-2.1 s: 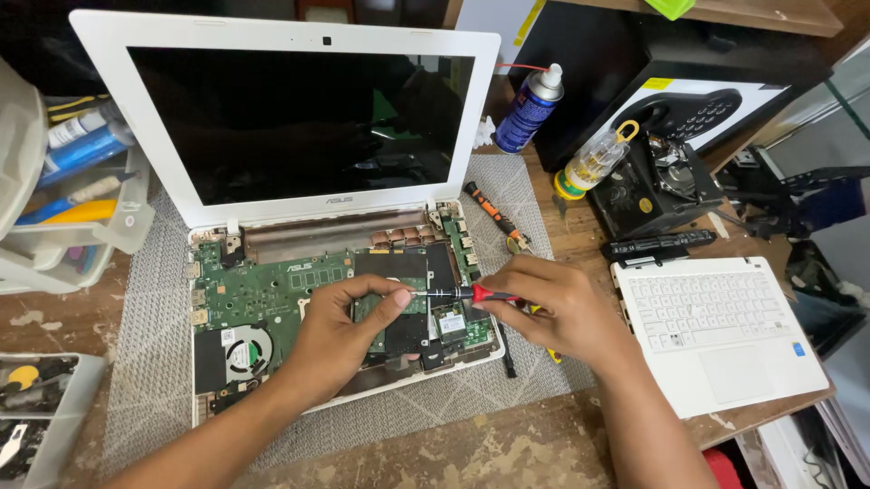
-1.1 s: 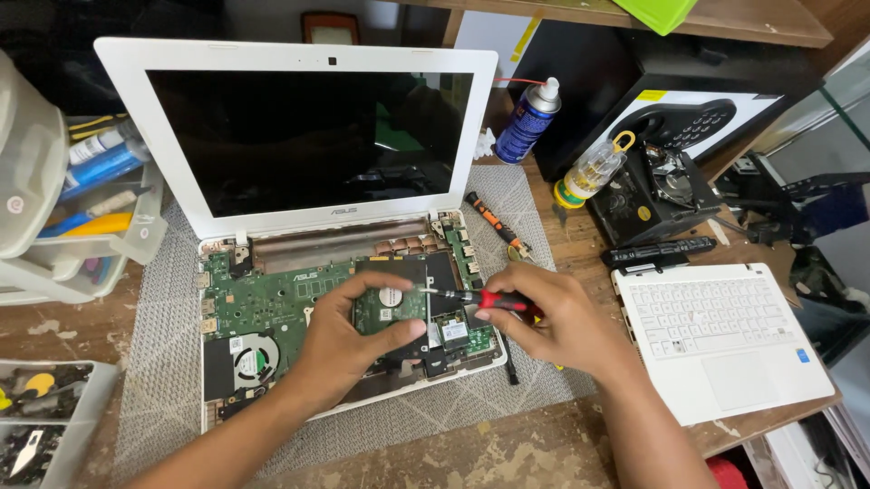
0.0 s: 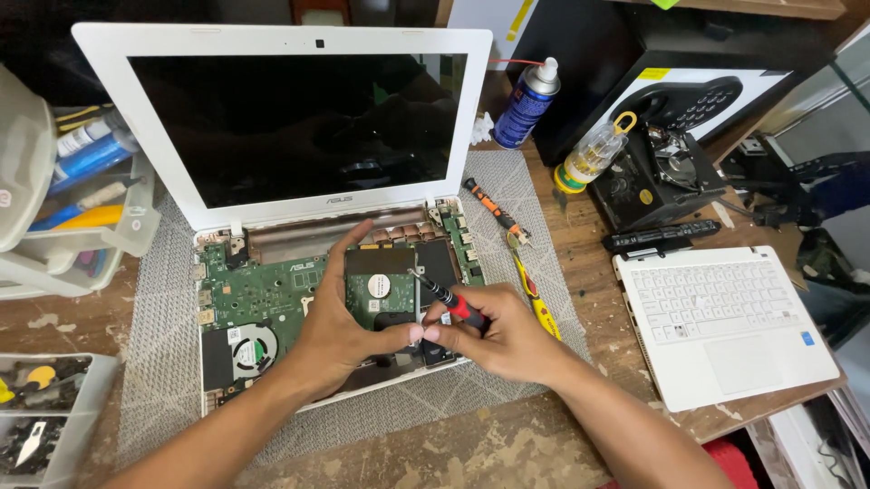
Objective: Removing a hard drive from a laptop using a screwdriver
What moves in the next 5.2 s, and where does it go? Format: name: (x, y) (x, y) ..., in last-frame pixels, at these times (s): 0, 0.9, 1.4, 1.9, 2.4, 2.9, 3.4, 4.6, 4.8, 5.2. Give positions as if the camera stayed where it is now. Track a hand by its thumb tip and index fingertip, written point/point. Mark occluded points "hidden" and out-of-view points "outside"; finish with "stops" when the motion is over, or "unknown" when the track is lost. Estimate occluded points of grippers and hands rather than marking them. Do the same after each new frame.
red and black screwdriver: (458, 306) (486, 313) (484, 313) (483, 313) (481, 321) stops
laptop hard drive: (381, 296) (365, 285) (366, 284) (368, 285) stops
left hand: (421, 335)/(373, 222) (410, 320)/(362, 230) (411, 319)/(362, 232) (411, 316)/(361, 234) (413, 317)/(363, 234) stops
right hand: (426, 338)/(426, 332) (489, 327)/(484, 315) (486, 327)/(481, 315) (490, 325)/(487, 318) (485, 330)/(481, 327) (491, 349)/(495, 333) (489, 358)/(496, 328) (484, 341)/(486, 334) (486, 334)/(493, 342) (488, 337)/(487, 330)

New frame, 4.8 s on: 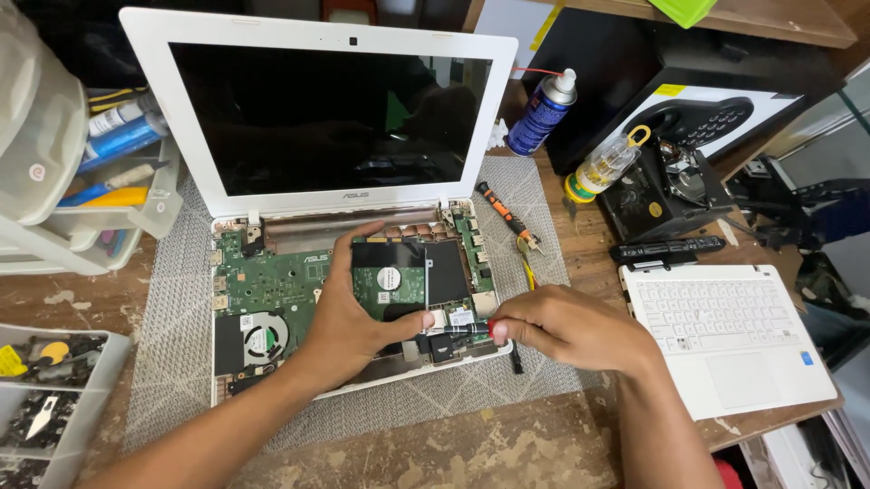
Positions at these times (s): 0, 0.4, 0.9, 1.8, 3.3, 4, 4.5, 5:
red and black screwdriver: (493, 327) (496, 321) (497, 323) (489, 324) (486, 284) (487, 283) (513, 275) (514, 271)
laptop hard drive: (387, 285) (387, 285) (388, 284) (385, 285) (390, 294) (392, 294) (409, 310) (410, 310)
left hand: (431, 317)/(385, 226) (432, 316)/(383, 227) (430, 318)/(384, 227) (430, 315)/(380, 232) (428, 309)/(385, 250) (430, 306)/(387, 249) (443, 330)/(412, 271) (444, 328)/(414, 271)
right hand: (496, 335)/(501, 344) (498, 337)/(497, 331) (497, 344)/(502, 329) (489, 337)/(504, 343) (445, 329)/(480, 326) (443, 328)/(480, 329) (458, 304)/(500, 310) (459, 305)/(500, 306)

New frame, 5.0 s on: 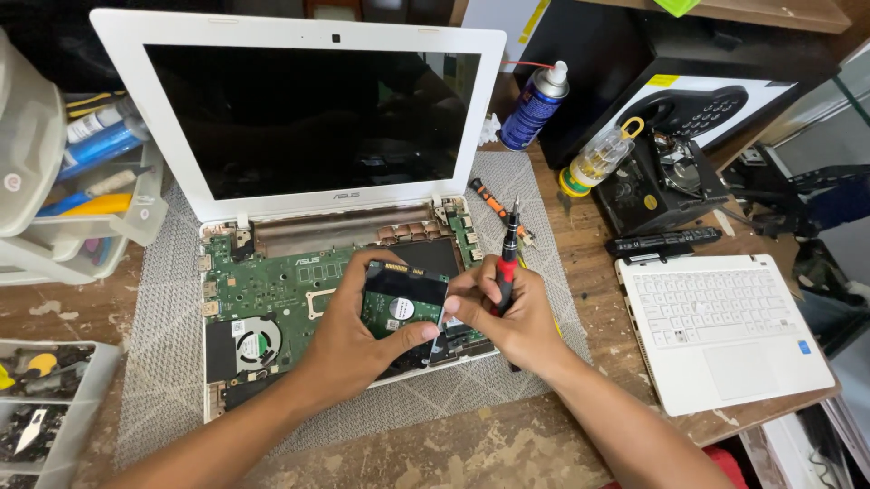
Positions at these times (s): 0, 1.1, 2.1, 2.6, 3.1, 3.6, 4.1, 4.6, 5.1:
red and black screwdriver: (506, 268) (483, 278) (494, 279) (494, 278) (492, 277) (492, 278) (493, 276) (501, 280) (499, 283)
laptop hard drive: (401, 310) (373, 300) (372, 298) (372, 298) (374, 299) stops
left hand: (436, 327)/(405, 270) (419, 319)/(382, 256) (411, 314)/(372, 254) (415, 313)/(371, 257) (416, 313)/(373, 256) (415, 314)/(374, 257) (421, 317)/(379, 263) stops
right hand: (451, 304)/(493, 304) (495, 289)/(489, 307) (500, 286)/(495, 276) (507, 284)/(501, 281) (506, 282)/(500, 278) (506, 281)/(500, 281) (506, 287)/(503, 275) (506, 300)/(503, 273) (506, 294)/(490, 279)

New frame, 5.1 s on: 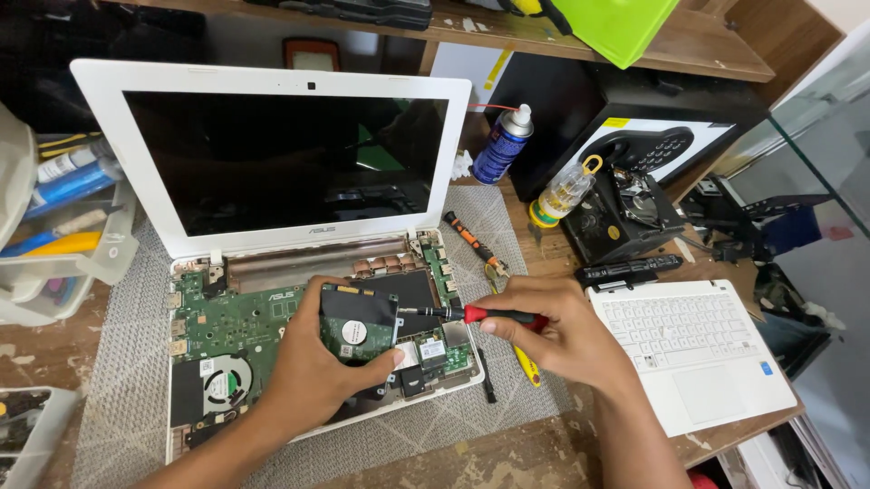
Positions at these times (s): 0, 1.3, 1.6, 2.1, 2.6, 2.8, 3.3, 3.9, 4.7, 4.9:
red and black screwdriver: (473, 314) (472, 305) (460, 340) (434, 339) (439, 334) (447, 325) (465, 308) (458, 311) (452, 316) (453, 317)
laptop hard drive: (356, 333) (353, 325) (361, 325) (366, 328) (367, 326) (373, 324) (387, 311) (379, 316) stops
left hand: (401, 354)/(359, 295) (386, 330)/(356, 289) (374, 330)/(352, 283) (381, 322)/(361, 279) (385, 327)/(362, 285) (385, 333)/(356, 283) (382, 365)/(392, 324) (399, 371)/(399, 355) (394, 368)/(388, 324) (392, 367)/(380, 328)
right hand: (480, 324)/(465, 310) (474, 322)/(471, 310) (429, 362)/(423, 363) (414, 361)/(406, 370) (419, 358)/(413, 371) (428, 345)/(420, 359) (445, 323)/(436, 329) (438, 319)/(429, 333) (433, 329)/(429, 340) (434, 331)/(429, 341)

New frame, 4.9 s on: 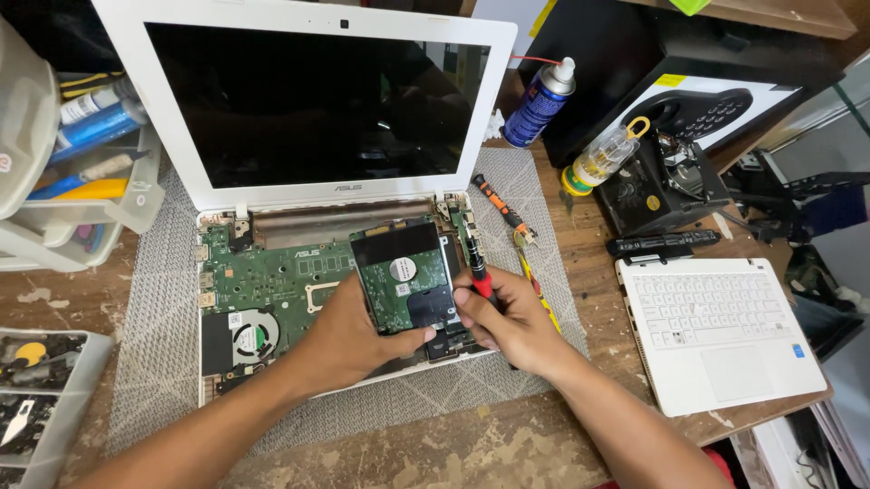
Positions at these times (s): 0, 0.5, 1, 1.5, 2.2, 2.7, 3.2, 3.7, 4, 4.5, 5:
red and black screwdriver: (481, 283) (481, 284) (478, 287) (483, 287) (480, 295) (469, 304) (511, 303) (508, 304) (501, 305) (523, 301) (536, 239)
laptop hard drive: (404, 277) (406, 280) (408, 279) (408, 280) (404, 283) (390, 283) (372, 277) (365, 274) (367, 274) (374, 269) (408, 276)
left hand: (418, 329)/(406, 291) (419, 340)/(424, 297) (429, 340)/(426, 295) (430, 341)/(428, 311) (440, 341)/(435, 283) (434, 336)/(417, 276) (384, 331)/(367, 295) (404, 321)/(388, 283) (412, 318)/(392, 286) (414, 314)/(335, 267) (422, 324)/(404, 263)
right hand: (461, 296)/(455, 305) (462, 299)/(455, 303) (457, 303)/(462, 320) (459, 301)/(462, 318) (453, 306)/(463, 322) (452, 319)/(448, 311) (518, 310)/(499, 299) (510, 312)/(493, 302) (502, 308)/(492, 311) (506, 314)/(503, 304) (524, 247)/(538, 258)

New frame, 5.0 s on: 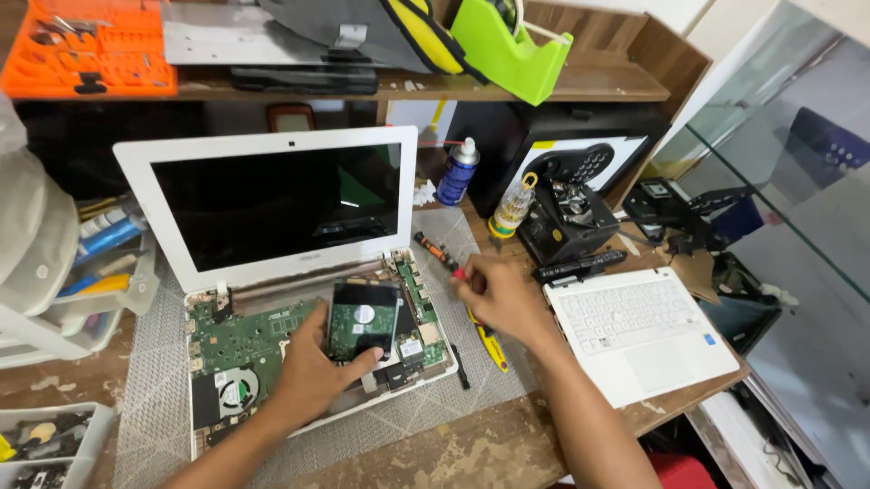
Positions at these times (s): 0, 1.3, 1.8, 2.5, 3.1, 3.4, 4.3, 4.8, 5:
red and black screwdriver: (459, 274) (446, 324) stops
laptop hard drive: (364, 321) (367, 327) (354, 325) (342, 332) (344, 348) (344, 347) (346, 352) stops
orange and black screwdriver: (436, 251) (436, 251) (436, 251) (447, 240) (443, 277) (442, 283) (436, 286) stops
left hand: (380, 358)/(361, 312) (370, 345)/(354, 315) (351, 311)/(347, 317) (339, 306)/(334, 315) (373, 340)/(365, 325) (376, 338)/(379, 318) (362, 347)/(384, 326) (358, 333)/(383, 325) (359, 334)/(379, 336)
right hand: (456, 284)/(468, 290) (412, 344)/(395, 315) (424, 307)/(425, 297) (448, 255)/(450, 245) (444, 283)/(465, 245) (444, 287)/(468, 266) (435, 293)/(459, 277) (433, 300)/(455, 287) (433, 304)/(451, 299)

